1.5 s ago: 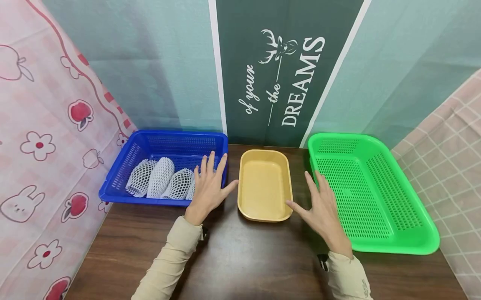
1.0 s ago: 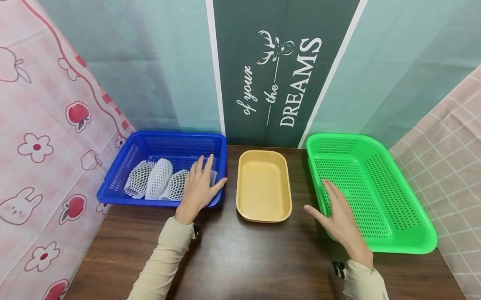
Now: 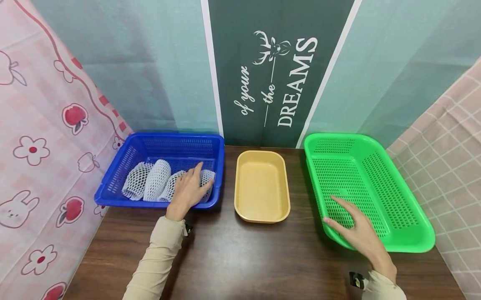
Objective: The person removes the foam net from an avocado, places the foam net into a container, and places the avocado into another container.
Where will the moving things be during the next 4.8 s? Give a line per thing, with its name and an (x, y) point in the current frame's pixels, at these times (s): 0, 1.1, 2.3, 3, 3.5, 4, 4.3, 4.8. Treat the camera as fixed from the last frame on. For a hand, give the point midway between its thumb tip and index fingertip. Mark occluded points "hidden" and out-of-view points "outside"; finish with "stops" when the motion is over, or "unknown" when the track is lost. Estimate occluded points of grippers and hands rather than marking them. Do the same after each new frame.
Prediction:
white foam net: (207, 180) (207, 180) (208, 182) (208, 174) (210, 173) (210, 173) (217, 177) (237, 195)
left hand: (210, 172) (208, 189) (209, 184) (209, 175) (209, 175) (209, 175) (217, 179) (238, 198)

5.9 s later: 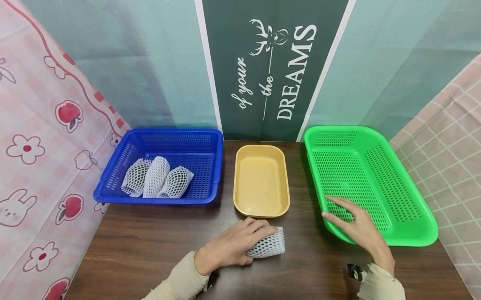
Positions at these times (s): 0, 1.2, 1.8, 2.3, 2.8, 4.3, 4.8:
white foam net: (265, 243) (264, 242) (260, 240) (258, 239) stops
left hand: (269, 248) (267, 246) (259, 242) (257, 242) (255, 242) (250, 242) (249, 240)
right hand: (332, 207) (331, 207) (331, 206) (332, 207) (333, 208) (273, 242) (274, 241)

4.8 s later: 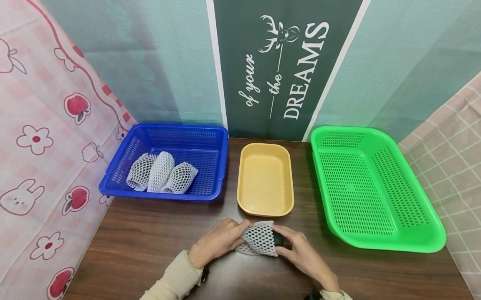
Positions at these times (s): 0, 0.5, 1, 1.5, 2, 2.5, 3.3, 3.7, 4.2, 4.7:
white foam net: (258, 238) (253, 229) (257, 218) (267, 202) (271, 201) (271, 200) (271, 200) (272, 200) (272, 199) (265, 199)
dark green avocado: (274, 239) (284, 228) (330, 202) (348, 204) (346, 208) (344, 210) (342, 212) (342, 214) (344, 217) (344, 217)
left hand: (251, 239) (247, 228) (248, 214) (259, 200) (265, 199) (267, 200) (271, 201) (270, 200) (270, 200) (263, 195)
right hand: (277, 240) (293, 232) (344, 209) (361, 207) (356, 210) (354, 212) (352, 212) (353, 212) (351, 205) (343, 208)

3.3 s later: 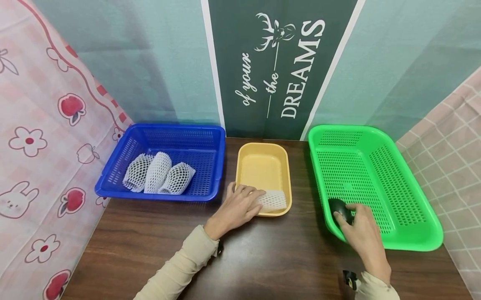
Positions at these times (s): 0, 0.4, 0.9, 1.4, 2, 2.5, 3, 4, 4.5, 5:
left hand: (268, 200) (268, 200) (268, 200) (261, 194) (238, 182) (223, 176) (208, 172) (186, 170) (186, 174) (188, 175)
right hand: (350, 211) (351, 211) (349, 204) (341, 207) (335, 214) stops

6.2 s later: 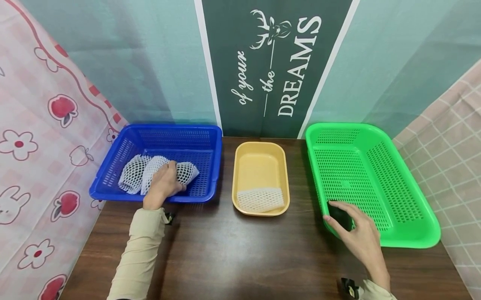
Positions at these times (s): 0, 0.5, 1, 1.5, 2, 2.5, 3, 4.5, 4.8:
white foam net: (184, 173) (186, 169) (186, 167) (188, 160) (196, 160) (205, 162) (215, 169) (255, 225) (262, 236)
dark green avocado: (183, 173) (184, 170) (184, 167) (185, 160) (193, 161) (201, 163) (211, 170) (252, 225) (258, 236)
left hand: (181, 176) (184, 171) (184, 168) (187, 161) (195, 161) (204, 164) (215, 171) (257, 227) (264, 238)

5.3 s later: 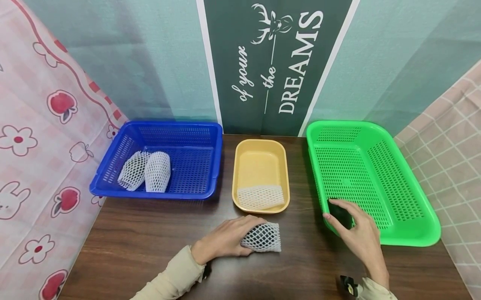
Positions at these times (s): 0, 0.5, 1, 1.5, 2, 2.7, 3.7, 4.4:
left hand: (264, 240) (263, 240) (261, 239) (258, 237) (257, 235) (255, 235) stops
right hand: (334, 212) (333, 211) (334, 211) (334, 211) (334, 212) (334, 211) (332, 214) (283, 233)

